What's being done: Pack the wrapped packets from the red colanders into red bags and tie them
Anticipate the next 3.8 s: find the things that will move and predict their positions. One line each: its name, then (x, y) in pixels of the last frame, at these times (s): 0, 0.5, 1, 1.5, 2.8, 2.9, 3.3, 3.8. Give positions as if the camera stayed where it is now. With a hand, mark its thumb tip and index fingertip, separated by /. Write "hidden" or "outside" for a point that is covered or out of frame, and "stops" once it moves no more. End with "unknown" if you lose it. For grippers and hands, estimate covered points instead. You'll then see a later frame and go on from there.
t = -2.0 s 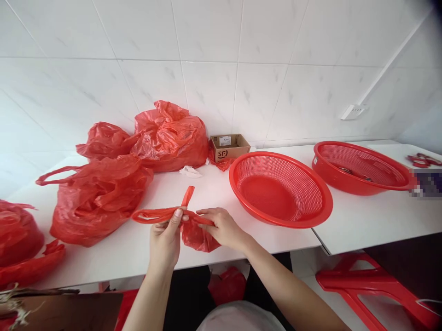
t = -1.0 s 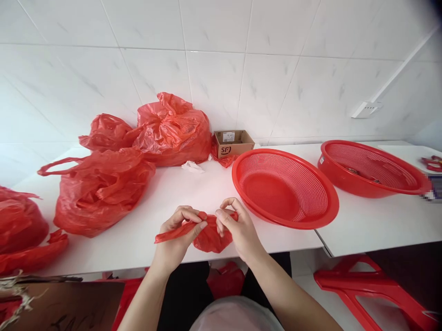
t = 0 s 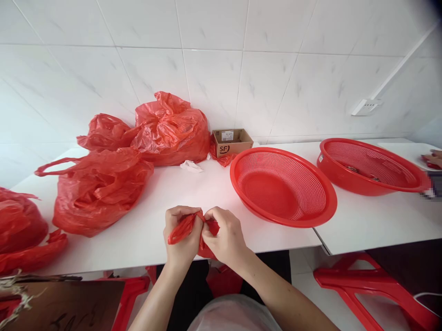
small red plastic bag: (202, 235) (194, 252) (187, 263) (193, 268) hidden hidden hidden hidden
left hand: (200, 215)/(188, 214) (199, 220)/(198, 219) (199, 237)/(201, 238) (185, 228)/(192, 228) unknown
right hand: (208, 223)/(207, 224) (201, 227)/(202, 223) (201, 251)/(204, 242) (211, 250)/(217, 254) (220, 232)/(217, 235) (222, 231)/(219, 234) (226, 241)/(224, 241) (225, 240)/(223, 240)

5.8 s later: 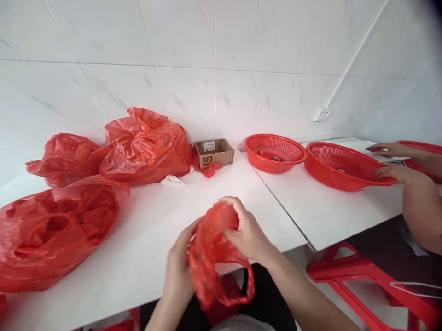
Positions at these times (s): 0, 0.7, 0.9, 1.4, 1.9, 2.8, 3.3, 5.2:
small red plastic bag: (215, 248) (201, 254) (202, 253) (205, 258) (215, 267) (204, 244) (203, 244) (194, 253)
red plastic colander: (275, 153) (276, 154) (270, 164) (263, 180) stops
red packet with black and white lettering: hidden hidden hidden (266, 199) (265, 201) (206, 249) stops
red packet with white label: hidden hidden hidden (251, 194) (251, 194) (251, 194) (232, 190) (189, 252)
left hand: (212, 247)/(205, 223) (168, 254)/(170, 243) (177, 254)/(165, 237) (166, 259)/(163, 256) (162, 252)/(165, 245) (153, 243)/(162, 228) (151, 243)/(160, 227) (136, 256)/(146, 237)
right hand: (226, 228)/(220, 203) (270, 166)/(268, 163) (249, 179)/(246, 171) (231, 264)/(231, 264) (258, 200)/(255, 188) (237, 188)/(233, 183) (226, 187)/(223, 182) (242, 190)/(242, 186)

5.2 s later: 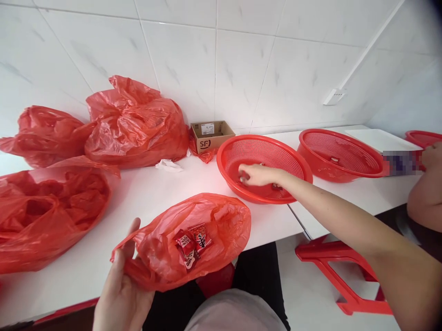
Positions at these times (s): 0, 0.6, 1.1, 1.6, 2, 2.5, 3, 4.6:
small red plastic bag: (188, 241) (190, 240) (189, 242) (187, 239) (187, 240) (187, 240) (184, 237) (173, 249)
red and white packet: (276, 186) hidden hidden hidden (270, 182) (194, 228) (194, 228) hidden
left hand: (125, 244)/(137, 224) (124, 248)/(133, 224) (118, 251)/(129, 228) (122, 244)/(130, 222) (121, 246)/(130, 224) (121, 246)/(131, 223) (118, 244)/(131, 224) (36, 249)/(47, 239)
right hand: (241, 178)/(242, 174) (227, 176)/(225, 170) unknown

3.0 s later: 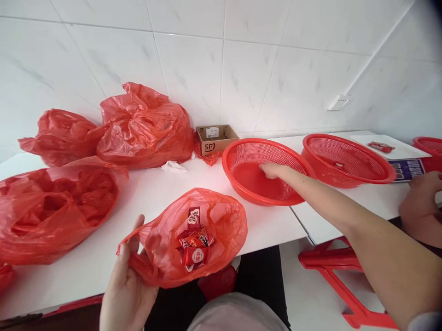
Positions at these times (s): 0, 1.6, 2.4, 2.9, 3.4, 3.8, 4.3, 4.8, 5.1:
small red plastic bag: (188, 237) (180, 246) (211, 231) (202, 245) (208, 253) (209, 260) (217, 281) (194, 247) (192, 242)
left hand: (127, 242)/(138, 223) (62, 239)/(68, 232) (147, 231)/(151, 211) (171, 230)/(178, 218) (183, 261)/(180, 231) (137, 235)/(137, 269) (205, 226)/(212, 203) (191, 174)/(192, 200) (185, 173)/(189, 210)
right hand: (260, 176)/(260, 173) (216, 224)/(229, 223) (266, 179)/(263, 166) (277, 182)/(275, 175) (266, 187)/(263, 177) (270, 185)/(268, 179) (197, 208)/(196, 209) (197, 189)/(199, 189) (197, 184)/(203, 185)

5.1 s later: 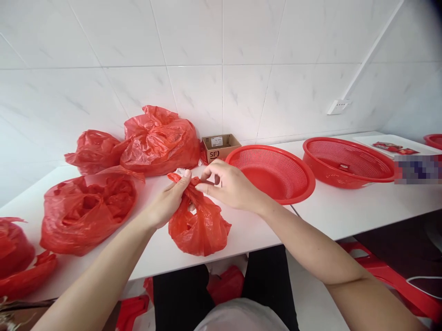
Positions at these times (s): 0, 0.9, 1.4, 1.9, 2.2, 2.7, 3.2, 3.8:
small red plastic bag: (198, 225) (208, 225) (208, 209) (197, 232) (206, 223) (211, 224) (208, 230) (208, 222)
left hand: (192, 171)/(196, 201) (194, 191)/(200, 186) (184, 231)/(189, 237) (191, 200)/(196, 195) (178, 207)/(180, 199) (196, 205)/(198, 201) (201, 202)/(204, 207) (205, 214)/(202, 214)
right hand: (201, 180)/(206, 181) (201, 192)/(190, 185) (212, 169)/(216, 178) (192, 183)/(200, 192) (211, 186)/(217, 198) (208, 189)/(212, 197) (208, 186)/(212, 187) (214, 211)/(211, 201)

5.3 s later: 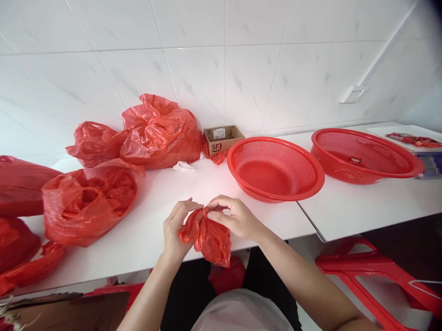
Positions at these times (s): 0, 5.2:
left hand: (204, 217)/(205, 210) (124, 193)/(120, 193)
right hand: (208, 213)/(205, 215) (254, 199)/(220, 205)

